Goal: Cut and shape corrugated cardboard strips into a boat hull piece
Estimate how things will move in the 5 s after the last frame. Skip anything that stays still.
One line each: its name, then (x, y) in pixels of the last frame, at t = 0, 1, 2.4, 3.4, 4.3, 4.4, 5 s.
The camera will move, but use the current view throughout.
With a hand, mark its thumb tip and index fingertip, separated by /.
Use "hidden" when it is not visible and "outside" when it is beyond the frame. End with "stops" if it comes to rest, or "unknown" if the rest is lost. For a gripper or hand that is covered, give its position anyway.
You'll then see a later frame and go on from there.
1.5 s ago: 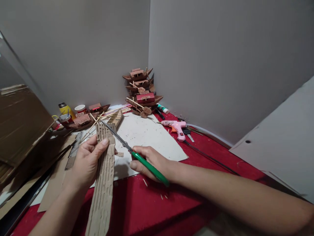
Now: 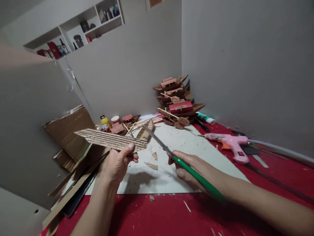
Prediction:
tapered corrugated cardboard strip: (111, 140) (108, 137) (115, 139) (124, 141) (137, 158) (145, 169) (149, 176)
green and orange handled scissors: (176, 159) (169, 166) (169, 166) (168, 164) (185, 141) (187, 140) (184, 139)
left hand: (133, 144)/(131, 149) (136, 146)/(135, 150) (135, 145)/(135, 148) (138, 147)/(138, 154) (166, 169)/(165, 178) (163, 172)/(162, 170) (151, 153)/(148, 148)
right hand: (169, 170)/(174, 168) (170, 184)/(173, 179) (166, 183)/(181, 181) (168, 180)/(178, 176) (178, 161)/(181, 157) (184, 161)/(186, 158) (180, 146)/(183, 156)

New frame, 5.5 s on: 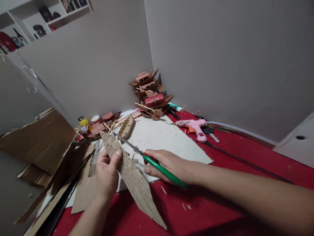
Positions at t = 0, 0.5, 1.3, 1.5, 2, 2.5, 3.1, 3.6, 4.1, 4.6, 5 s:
tapered corrugated cardboard strip: (132, 178) (135, 178) (129, 193) (133, 192) (134, 192) (134, 193) (129, 194) (132, 196) (130, 198) (131, 198) (130, 184)
green and orange handled scissors: (144, 156) (144, 160) (144, 164) (143, 162) (143, 161) (144, 161) (145, 160) (144, 161) (144, 164) (145, 166) (146, 157)
left hand: (120, 150)/(119, 148) (120, 150)/(123, 150) (114, 148)/(114, 146) (119, 150)/(120, 145) (119, 148)/(121, 151) (121, 149)/(123, 150) (119, 148)/(119, 149) (120, 149)/(119, 151) (116, 148)/(119, 157) stops
right hand: (141, 169)/(147, 166) (141, 175)/(151, 172) (141, 182)/(152, 174) (141, 182)/(150, 170) (140, 175)/(151, 173) (142, 177)/(149, 172) (140, 173)/(149, 171) (141, 178)/(149, 172) (141, 181)/(150, 174) (142, 186)/(153, 176) (140, 168)/(152, 170)

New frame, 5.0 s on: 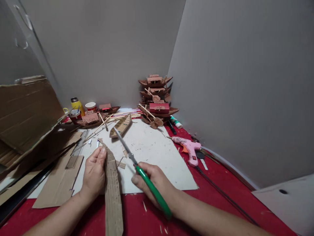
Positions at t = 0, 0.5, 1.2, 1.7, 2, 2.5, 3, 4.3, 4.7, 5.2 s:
tapered corrugated cardboard strip: (113, 193) (118, 197) (128, 192) (115, 181) (119, 185) (118, 185) (123, 180) (113, 186) (113, 188) (115, 189)
green and orange handled scissors: (137, 167) (137, 163) (146, 148) (137, 164) (133, 172) (135, 169) (137, 167) stops
left hand: (108, 149)/(108, 158) (120, 154)/(120, 165) (136, 170)/(136, 169) (110, 151)/(109, 144) (112, 154)/(108, 142) (114, 144)/(114, 143) (118, 140)/(118, 141) (117, 142)/(114, 151) (119, 146)/(117, 156) (121, 149)/(118, 157)
right hand: (129, 179)/(140, 182) (126, 180)/(133, 176) (135, 162)/(140, 160) (131, 174)/(139, 178) (128, 192)/(134, 184) (132, 190)/(136, 186) (131, 185)/(139, 182) (132, 183)/(141, 179) stops

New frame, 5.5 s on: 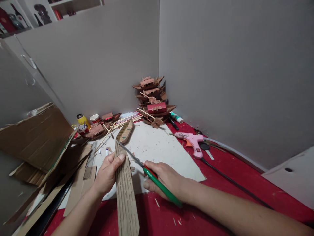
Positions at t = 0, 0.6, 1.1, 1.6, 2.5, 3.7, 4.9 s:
tapered corrugated cardboard strip: (126, 191) (126, 191) (126, 192) (132, 178) (121, 157) (106, 148) (123, 186)
green and orange handled scissors: (145, 168) (145, 169) (144, 169) (148, 157) (151, 158) (147, 158) (168, 143)
left hand: (125, 156)/(125, 164) (125, 156)/(124, 164) (125, 156)/(125, 163) (116, 147)/(118, 152) (143, 166)/(143, 177) (121, 152)/(119, 158) unknown
right hand: (141, 184)/(149, 178) (140, 184)/(150, 180) (139, 184)/(148, 182) (142, 167)/(149, 172) (146, 173)/(151, 171) (143, 169)/(151, 171) (153, 158)/(154, 149)

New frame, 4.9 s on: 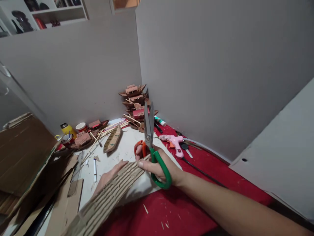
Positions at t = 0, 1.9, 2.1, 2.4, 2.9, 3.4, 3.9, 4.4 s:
tapered corrugated cardboard strip: (108, 198) (116, 185) (116, 187) (117, 188) (119, 192) (121, 194) (122, 192) (115, 183)
green and orange handled scissors: (151, 148) (135, 168) (136, 169) (136, 171) (135, 172) (135, 174) (143, 156) (139, 147)
right hand: (137, 165)/(138, 156) (131, 181)/(136, 177) (132, 179)/(138, 179) (131, 178)/(139, 182) (130, 183)/(137, 182) (131, 180)/(137, 189) (135, 160)/(144, 166) (136, 156)/(143, 157)

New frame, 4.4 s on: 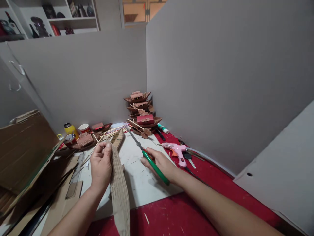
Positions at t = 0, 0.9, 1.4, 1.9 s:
tapered corrugated cardboard strip: (118, 187) (120, 191) (115, 189) (135, 192)
green and orange handled scissors: (144, 152) (137, 173) (146, 154) (153, 153)
left hand: (112, 144)/(111, 148) (107, 145)/(107, 148) (113, 143)/(112, 152) (139, 158)/(136, 169)
right hand: (139, 161)/(146, 162) (132, 184)/(143, 184) (151, 158)/(154, 158) (137, 167)/(142, 167)

